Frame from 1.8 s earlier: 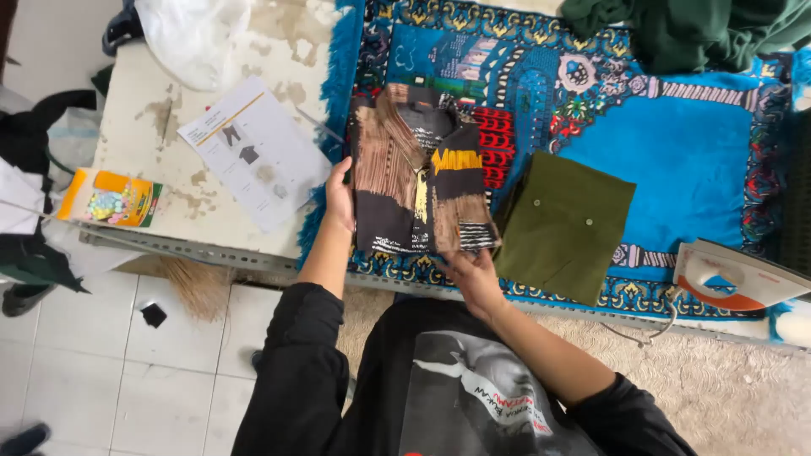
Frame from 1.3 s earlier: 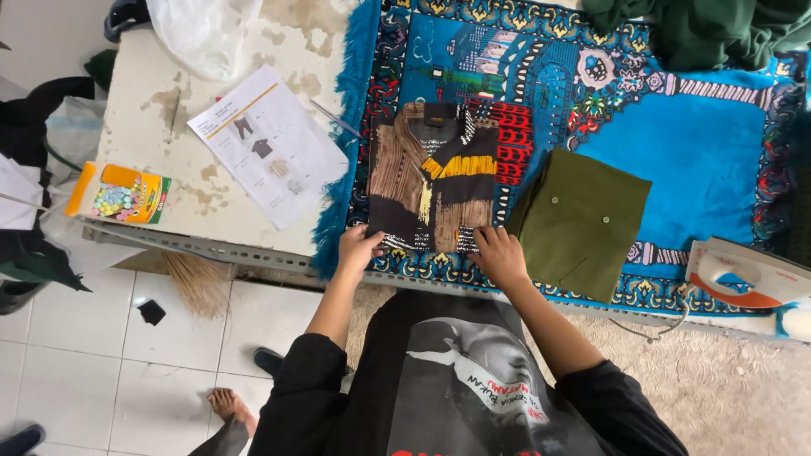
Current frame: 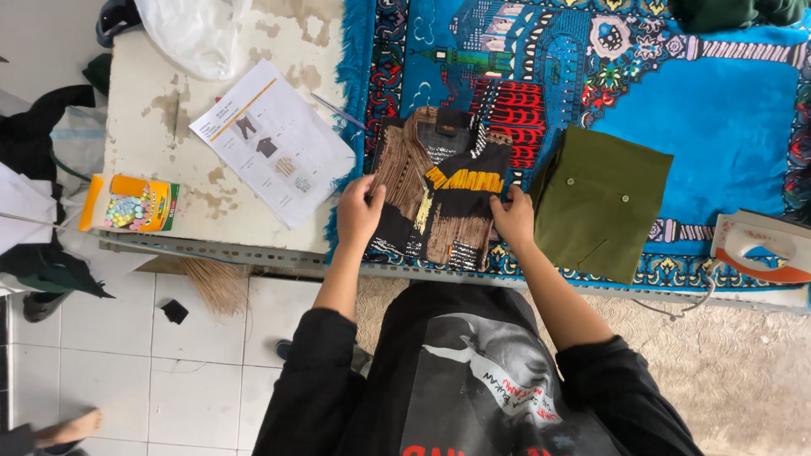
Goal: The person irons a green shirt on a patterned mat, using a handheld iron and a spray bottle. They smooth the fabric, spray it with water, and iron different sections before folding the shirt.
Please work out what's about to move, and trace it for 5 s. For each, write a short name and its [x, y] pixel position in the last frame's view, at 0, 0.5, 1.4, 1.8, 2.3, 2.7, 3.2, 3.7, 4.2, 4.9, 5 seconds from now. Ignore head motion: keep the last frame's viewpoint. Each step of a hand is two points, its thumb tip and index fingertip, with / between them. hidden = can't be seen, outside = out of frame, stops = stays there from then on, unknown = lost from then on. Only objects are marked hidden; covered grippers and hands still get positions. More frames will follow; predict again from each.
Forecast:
brown, black and yellow patterned shirt: [437, 190] [447, 193] [356, 180] [332, 178] stops
olive green polo shirt: [601, 204] [601, 204] [601, 204] [601, 204] [601, 204] [588, 197] [607, 203] [629, 217] [615, 214] [603, 216] [602, 216]
left hand: [384, 187]/[374, 178] [407, 144]/[393, 147] [272, 211]/[265, 200] [306, 223]/[277, 210] [416, 243]/[397, 218] [517, 241]/[500, 234] [557, 249]/[545, 243] [568, 241]/[557, 241] [572, 170]/[576, 153] [564, 150]/[562, 145] [561, 149]/[560, 144]
right hand: [493, 198]/[510, 188] [496, 165]/[499, 163] [413, 146]/[411, 137] [424, 201]/[418, 185] [576, 271]/[578, 263] [632, 259]/[641, 254] [649, 255]/[643, 254] [675, 251]/[700, 233] [674, 184]/[689, 164] [669, 157]/[672, 156] [670, 156]/[672, 156]

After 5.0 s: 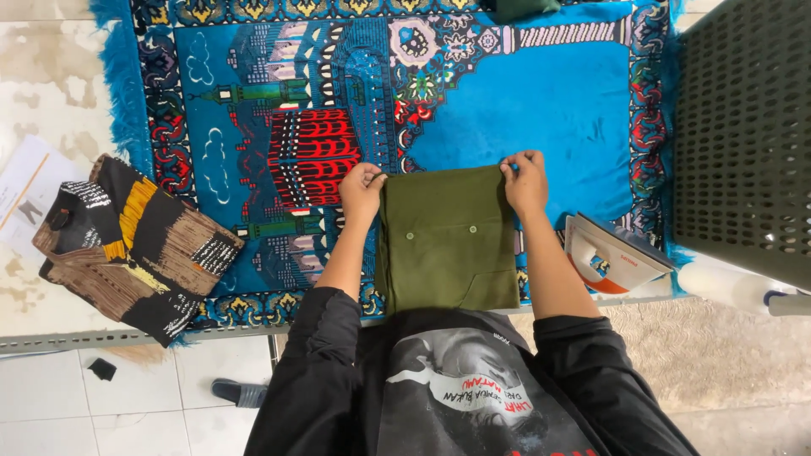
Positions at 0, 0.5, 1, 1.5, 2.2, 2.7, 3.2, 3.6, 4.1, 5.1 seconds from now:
white and orange iron: [612, 256] [612, 256] [612, 256] [612, 256] [615, 245] [508, 198] [457, 194] [456, 176] [455, 159] [535, 182]
left hand: [383, 178]/[379, 173] [396, 186]/[391, 185] [437, 216]/[434, 189] [424, 223]/[413, 185] [340, 269]/[317, 249] stops
right hand: [503, 166]/[505, 166] [504, 168]/[507, 167] [472, 203]/[483, 176] [485, 213]/[501, 182] [591, 264]/[607, 261] [504, 195]/[531, 190] [438, 208]/[466, 187] [433, 185]/[466, 168] [428, 158]/[464, 148] [516, 177]/[548, 165]

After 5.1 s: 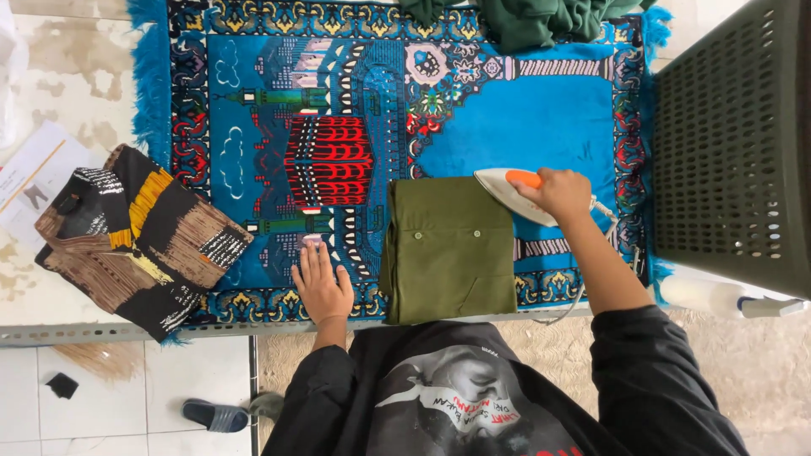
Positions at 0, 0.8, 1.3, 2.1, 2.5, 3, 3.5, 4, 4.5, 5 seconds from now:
white and orange iron: [528, 195] [484, 208] [480, 185] [490, 205] [465, 200] [481, 197] [469, 189] [502, 185] [555, 198] [457, 208]
right hand: [513, 187]/[541, 179] [473, 215]/[496, 197] [465, 184]/[494, 172] [482, 215]/[503, 196] [454, 213]/[476, 193] [470, 207]/[492, 190] [457, 192]/[481, 176] [488, 180]/[517, 170] [543, 178]/[573, 191] [445, 224]/[467, 203]

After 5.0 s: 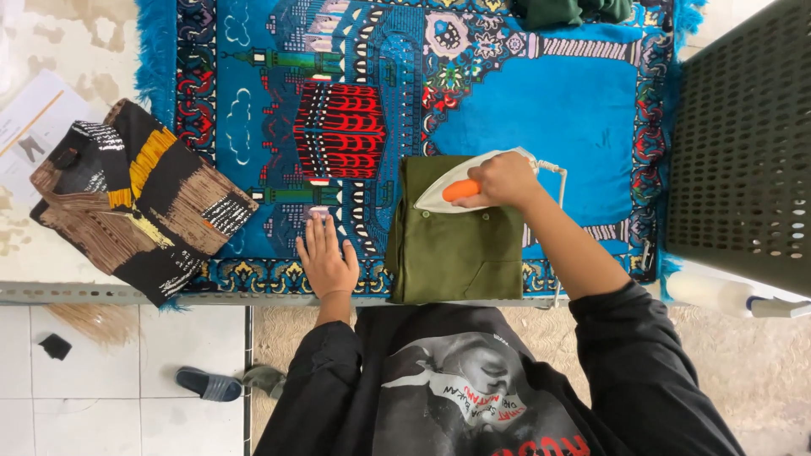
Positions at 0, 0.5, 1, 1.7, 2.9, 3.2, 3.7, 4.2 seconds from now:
olive green polo shirt: [457, 229] [457, 229] [457, 229] [457, 229] [462, 228] [473, 235] [471, 240] [464, 264]
white and orange iron: [471, 186] [482, 182] [456, 161] [641, 181] [668, 261] stops
left hand: [344, 241]/[328, 215] [344, 241]/[328, 216] [344, 241]/[328, 216] [346, 240]/[328, 215] [421, 257]/[408, 243] [434, 252]/[418, 239] [405, 184]/[401, 193] [391, 232]/[369, 194]
right hand: [456, 203]/[480, 183] [472, 198]/[493, 177] [438, 161]/[468, 150] [644, 174]/[661, 196] [487, 298]/[508, 266] [418, 314]/[439, 263] [462, 308]/[437, 292] [527, 320]/[515, 297]

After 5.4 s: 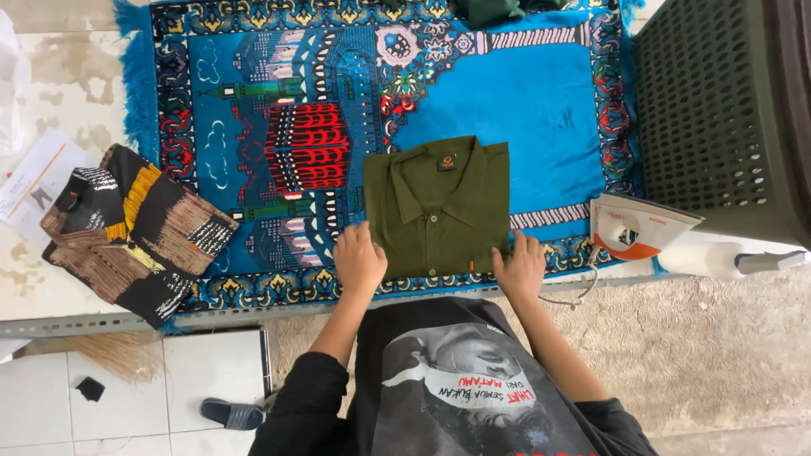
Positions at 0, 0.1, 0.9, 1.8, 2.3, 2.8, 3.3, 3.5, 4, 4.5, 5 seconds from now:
olive green polo shirt: [437, 209] [437, 209] [435, 208] [436, 207] [436, 207] [440, 206] [442, 204] [455, 200] stops
left hand: [372, 245]/[365, 226] [375, 231]/[378, 209] [405, 168]/[393, 163] [420, 203]/[429, 181] [384, 170]/[380, 147] [389, 165]/[383, 162] [358, 203]/[355, 202] [381, 232]/[374, 229] [390, 239]/[386, 231] [401, 245]/[398, 219] [432, 206]/[425, 205]
right hand: [496, 251]/[514, 231] [484, 247]/[496, 229] [431, 198]/[438, 186] [439, 197]/[433, 173] [497, 256]/[523, 241] [484, 253]/[494, 251] [515, 205]/[528, 195] [526, 163]/[546, 146] [475, 262]/[486, 264] [491, 265]/[509, 256] [468, 260]/[482, 238]

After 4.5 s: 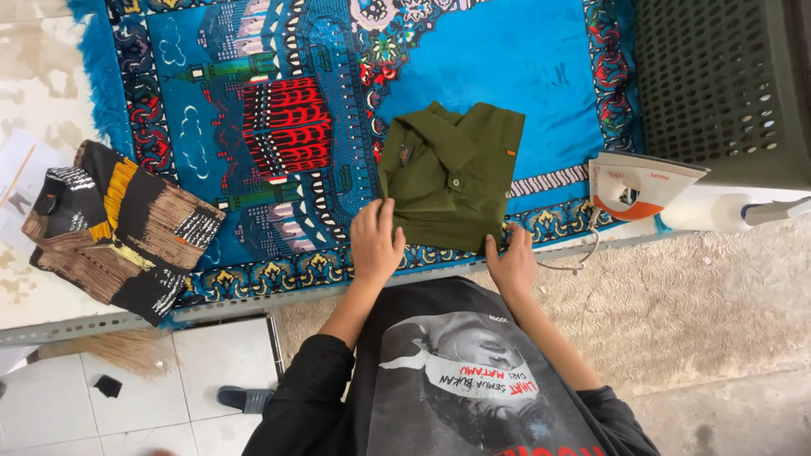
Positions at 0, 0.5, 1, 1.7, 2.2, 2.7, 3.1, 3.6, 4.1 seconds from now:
left hand: [396, 225]/[391, 199] [426, 182]/[419, 182] [413, 194]/[416, 170] [411, 198]/[422, 176] [413, 192]/[435, 169] [434, 194]/[445, 171] [430, 115]/[427, 101] [433, 106]/[429, 101] [403, 92]/[392, 75]
right hand: [491, 238]/[510, 228] [467, 236]/[480, 212] [437, 217]/[439, 182] [437, 175]/[443, 162] [427, 199]/[430, 174] [475, 228]/[487, 200] [440, 204]/[450, 172] [431, 207]/[436, 174] [430, 204]/[434, 171]

